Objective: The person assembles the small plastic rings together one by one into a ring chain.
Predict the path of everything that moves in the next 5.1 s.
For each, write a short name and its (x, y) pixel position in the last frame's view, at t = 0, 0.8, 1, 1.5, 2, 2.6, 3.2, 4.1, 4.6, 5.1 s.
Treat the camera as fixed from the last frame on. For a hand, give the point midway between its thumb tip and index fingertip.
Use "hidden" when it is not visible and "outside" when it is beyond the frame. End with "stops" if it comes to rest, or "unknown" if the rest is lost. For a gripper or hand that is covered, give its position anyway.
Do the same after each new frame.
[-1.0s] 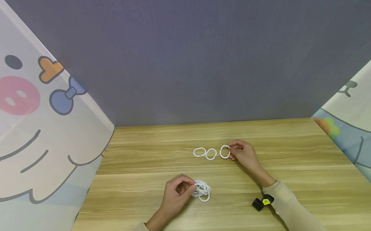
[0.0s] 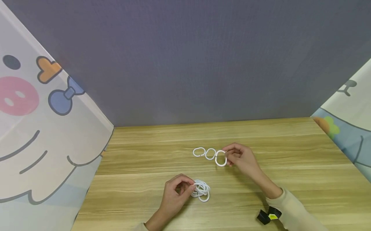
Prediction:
white plastic ring: (221, 158) (212, 175) (210, 179) (208, 181) (208, 182) (209, 177) (209, 173) (200, 177) (198, 180) (199, 181)
right hand: (226, 156) (214, 172) (212, 175) (210, 178) (209, 180) (210, 174) (213, 173) (207, 182) (204, 187) (205, 188)

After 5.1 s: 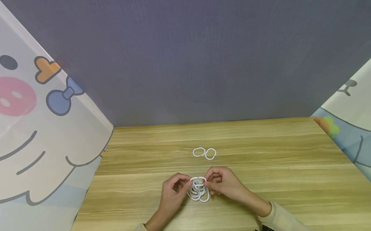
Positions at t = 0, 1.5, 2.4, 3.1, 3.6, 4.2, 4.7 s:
right hand: (204, 188) (213, 157) (214, 150) (212, 153) (213, 155) (215, 156) (218, 156)

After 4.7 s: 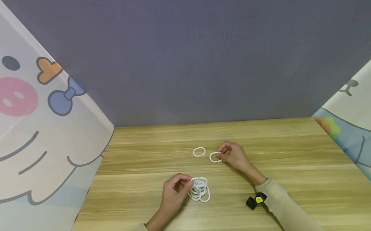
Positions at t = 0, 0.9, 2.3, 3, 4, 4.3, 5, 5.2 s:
white plastic ring: (216, 157) (219, 155) (218, 157) (211, 166) (204, 177) stops
right hand: (218, 156) (220, 154) (220, 156) (212, 164) (205, 175) stops

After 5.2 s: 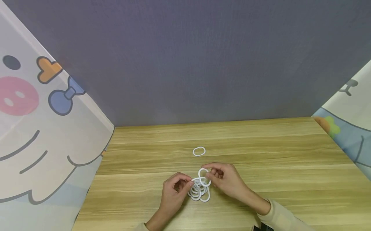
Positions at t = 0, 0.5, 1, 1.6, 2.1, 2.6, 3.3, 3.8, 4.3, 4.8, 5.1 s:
white plastic ring: (205, 177) (205, 177) (204, 178) (209, 175) (209, 173) (208, 168) (203, 173) (199, 176) stops
right hand: (204, 176) (205, 175) (204, 177) (209, 172) (211, 171) (212, 168) (208, 174) (205, 179) (204, 181) (205, 177) (206, 168)

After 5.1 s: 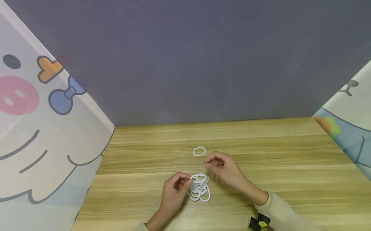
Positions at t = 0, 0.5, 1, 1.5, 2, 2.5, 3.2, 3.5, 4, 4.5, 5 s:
right hand: (206, 168) (204, 158) (201, 153) (200, 151) (198, 151) (199, 152) (200, 153) (200, 153) (200, 153) (203, 149) (205, 150)

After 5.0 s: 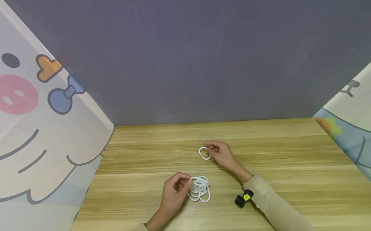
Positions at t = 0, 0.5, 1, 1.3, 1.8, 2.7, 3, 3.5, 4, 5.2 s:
white plastic ring: (205, 153) (206, 155) (207, 159) (206, 163) (207, 169) (205, 177) (205, 178) (207, 173) (208, 170) (203, 169)
right hand: (205, 150) (207, 152) (207, 156) (206, 160) (206, 166) (205, 174) (204, 176) (208, 170) (208, 165) (208, 169)

